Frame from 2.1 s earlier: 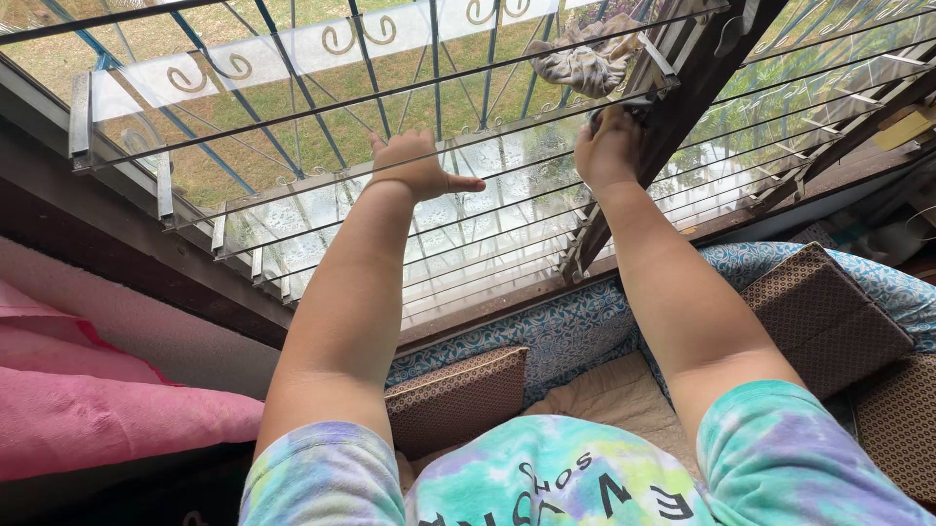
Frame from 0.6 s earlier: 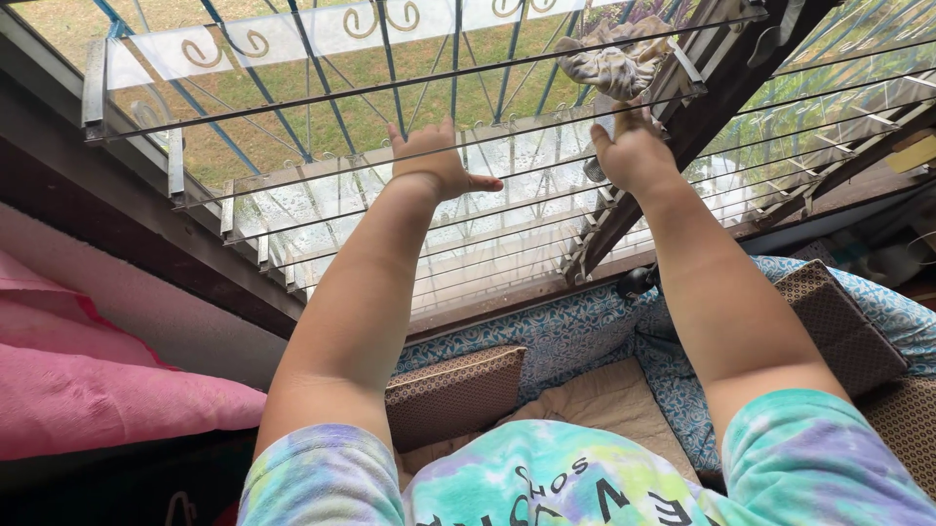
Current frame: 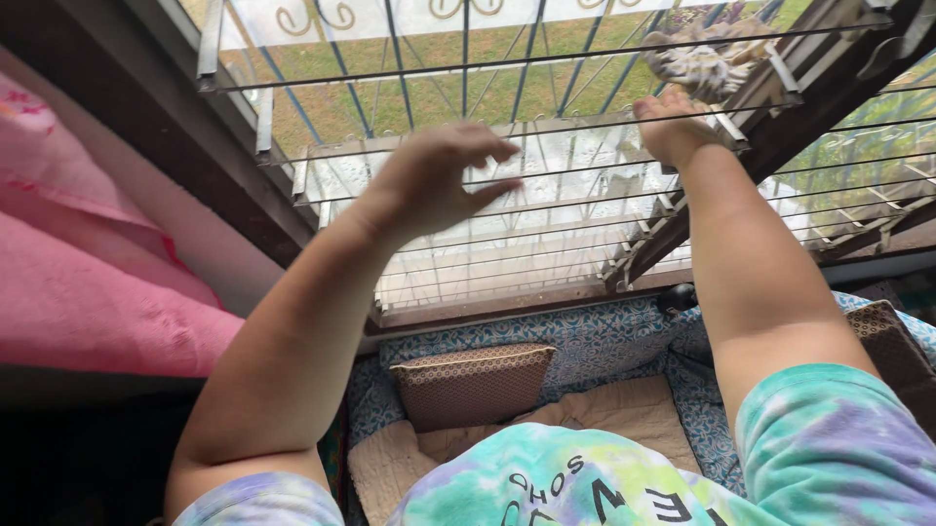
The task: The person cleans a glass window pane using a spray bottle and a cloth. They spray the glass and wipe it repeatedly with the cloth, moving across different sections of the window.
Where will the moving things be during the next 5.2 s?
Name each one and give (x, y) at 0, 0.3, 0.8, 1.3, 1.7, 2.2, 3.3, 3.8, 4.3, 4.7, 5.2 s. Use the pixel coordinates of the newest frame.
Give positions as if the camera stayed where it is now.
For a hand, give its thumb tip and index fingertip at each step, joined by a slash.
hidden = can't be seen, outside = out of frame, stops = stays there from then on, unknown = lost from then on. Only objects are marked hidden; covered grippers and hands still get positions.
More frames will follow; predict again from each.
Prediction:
small grey cloth: (667, 164) (556, 167) (409, 187) (379, 176) (440, 141) (539, 132) (635, 123) (421, 195) (423, 188) (654, 122) (585, 123)
left hand: (517, 193)/(513, 160) (358, 92)/(347, 46) (332, 80)/(304, 24) (324, 84)/(298, 34) (396, 139)/(391, 79) (464, 143)/(455, 89) (464, 143)/(452, 88) (346, 169)/(344, 115) (336, 182)/(327, 133) (459, 200)/(470, 161) (516, 169)/(522, 120)
right hand: (641, 103)/(647, 96) (517, 108)/(542, 97) (353, 139)/(374, 106) (269, 201)/(277, 172) (437, 179)/(428, 161) (518, 136)/(515, 128) (619, 126)/(602, 116) (366, 161)/(376, 137) (352, 218)/(343, 204) (631, 142)/(635, 135) (568, 148)/(566, 146)

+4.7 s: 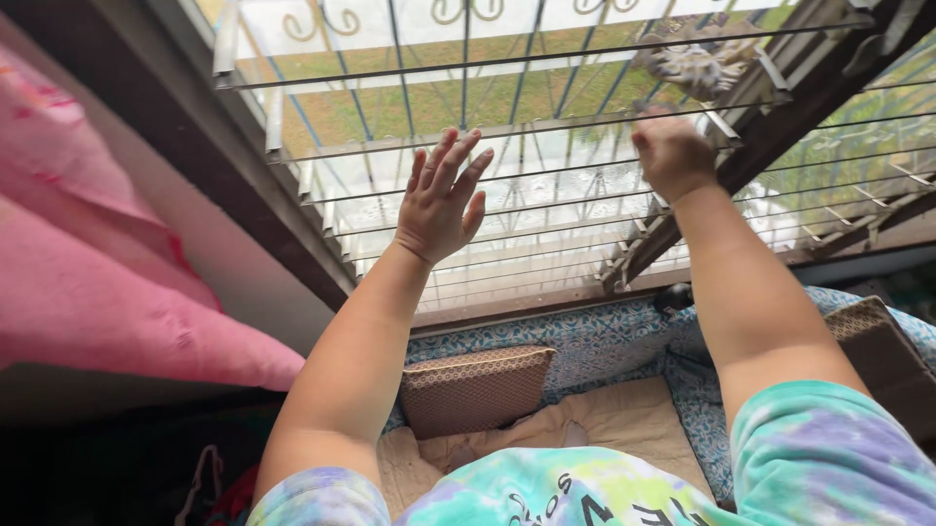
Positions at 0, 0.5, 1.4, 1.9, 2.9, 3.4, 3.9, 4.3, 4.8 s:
small grey cloth: (658, 117) (591, 120) (372, 169) (458, 161) (477, 179) (361, 193) (524, 144) (604, 137) (614, 147)
left hand: (478, 193)/(490, 153) (532, 161)/(539, 113) (312, 212)/(291, 162) (387, 215)/(389, 170) (406, 225)/(403, 178) (320, 249)/(296, 199) (411, 216)/(393, 165) (499, 177)/(483, 130) (531, 152)/(519, 111)
right hand: (637, 136)/(639, 130) (576, 144)/(573, 142) (325, 220)/(298, 177) (469, 189)/(450, 180) (537, 156)/(494, 129) (390, 161)/(360, 146) (575, 141)/(536, 112) (651, 139)/(618, 115) (657, 138)/(638, 113)

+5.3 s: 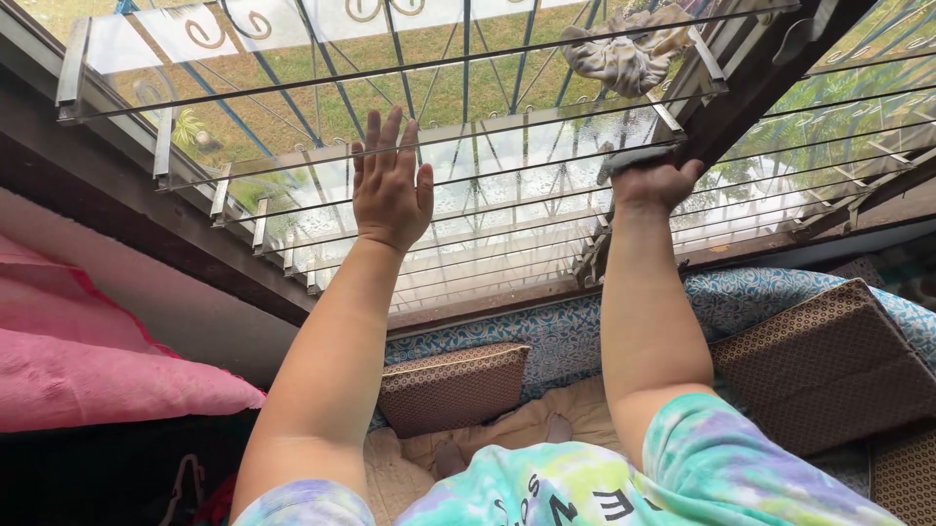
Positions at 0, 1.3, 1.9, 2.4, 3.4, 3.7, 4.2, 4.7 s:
small grey cloth: (635, 156) (487, 175) (555, 149) (583, 150) (645, 154) (613, 168) (577, 172) (540, 176)
left hand: (426, 164)/(413, 123) (426, 176)/(418, 130) (339, 228)/(332, 183) (256, 247)/(245, 202) (455, 198)/(449, 152) (450, 200)/(439, 155) (394, 189)/(372, 146) (372, 191)/(348, 150)
right hand: (696, 164)/(666, 122) (538, 155)/(501, 130) (603, 144)/(571, 122) (329, 189)/(299, 170) (622, 155)/(645, 137) (607, 146)/(619, 133) (443, 184)/(448, 181) (531, 168)/(547, 166)

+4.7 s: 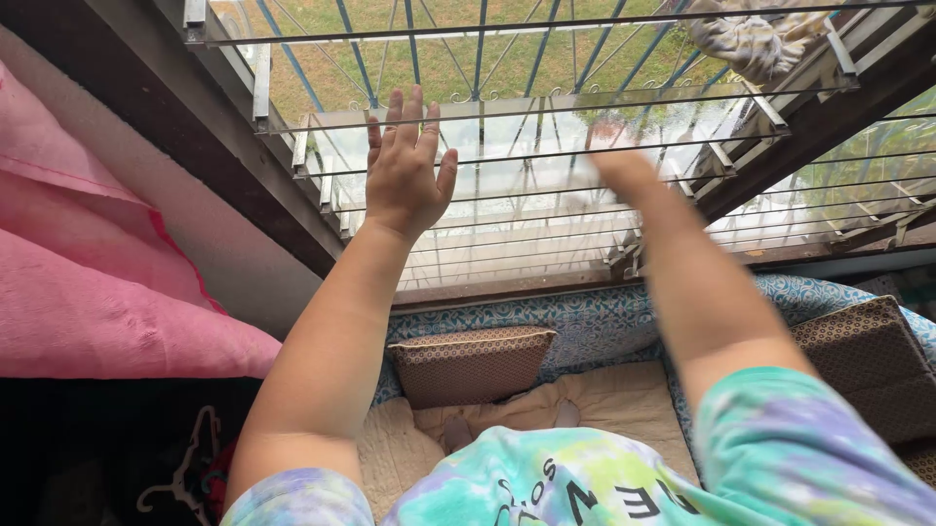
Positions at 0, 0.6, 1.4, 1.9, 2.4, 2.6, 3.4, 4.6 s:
left hand: (454, 152)/(434, 107) (441, 147)/(419, 97) (440, 142)/(415, 90) (471, 142)/(433, 90) (500, 131)/(468, 86) (500, 129)/(473, 90) (493, 134)/(465, 94) (435, 181)/(420, 124)
right hand: (591, 154)/(604, 155) (366, 173)/(364, 128) (401, 182)/(399, 155) (458, 185)/(455, 180) (542, 169)/(551, 174) (497, 181)/(501, 174) (450, 198)/(453, 179) (517, 180)/(518, 156)

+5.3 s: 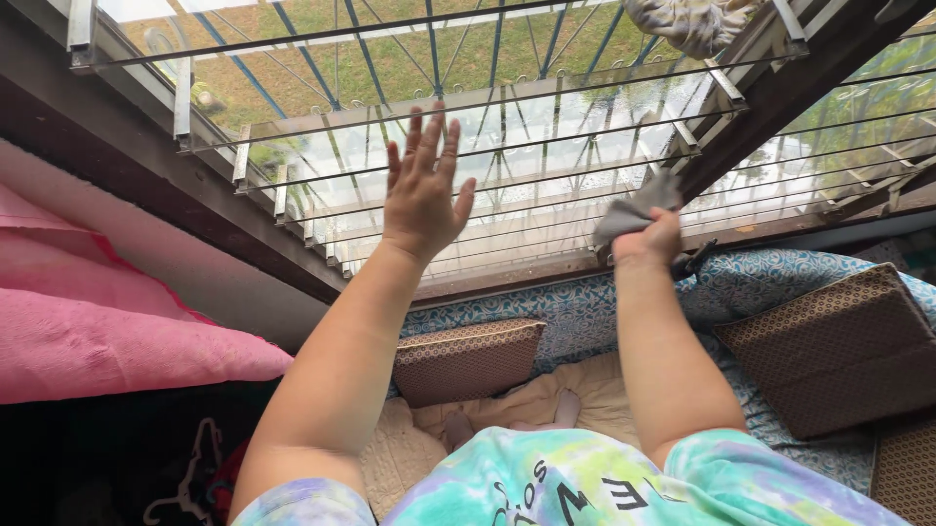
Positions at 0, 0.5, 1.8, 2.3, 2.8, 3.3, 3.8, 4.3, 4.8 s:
small grey cloth: (638, 209) (413, 195) (617, 174) (625, 168) (644, 165) (532, 194) (402, 228) (696, 167) (671, 177)
left hand: (472, 179)/(455, 121) (500, 195)/(496, 152) (527, 169)/(499, 162) (528, 169)/(501, 159) (523, 194)/(512, 150) (378, 249)/(374, 204) (356, 230)/(331, 188) (421, 198)/(385, 163) (520, 156)/(492, 121)
right hand: (656, 211)/(665, 189) (483, 176)/(457, 151) (672, 167)/(633, 149) (679, 159)/(648, 148) (686, 158)/(666, 126) (420, 191)/(378, 173) (438, 195)/(377, 200) (722, 152)/(713, 141) (430, 208)/(428, 181)

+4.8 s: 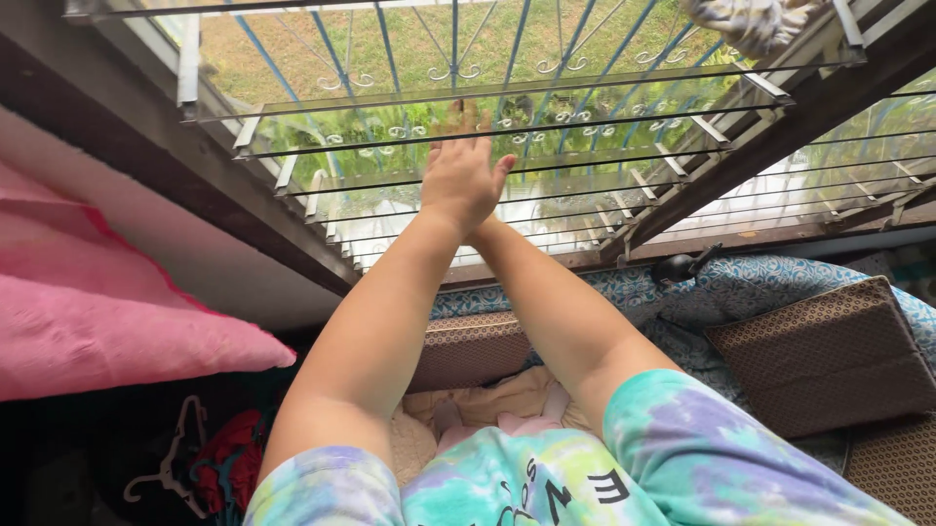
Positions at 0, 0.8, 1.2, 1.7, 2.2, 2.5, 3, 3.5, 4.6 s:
small grey cloth: (663, 185) (627, 198) (588, 187) (554, 198) hidden hidden hidden hidden hidden
left hand: (512, 157)/(484, 118) (523, 153)/(501, 115) (525, 155)/(503, 155) (508, 172)/(494, 132) (413, 207)/(395, 160) (349, 226)/(328, 177) (423, 190)/(412, 143) (504, 151)/(481, 109) (433, 181)/(420, 143)
right hand: (416, 204)/(416, 175) (606, 150)/(622, 144) (571, 148)/(590, 152) (548, 187)/(543, 168) (388, 200)/(382, 159) (331, 212)/(328, 182) (445, 215)/(434, 200) (511, 189)/(501, 175) (319, 202)/(337, 165)

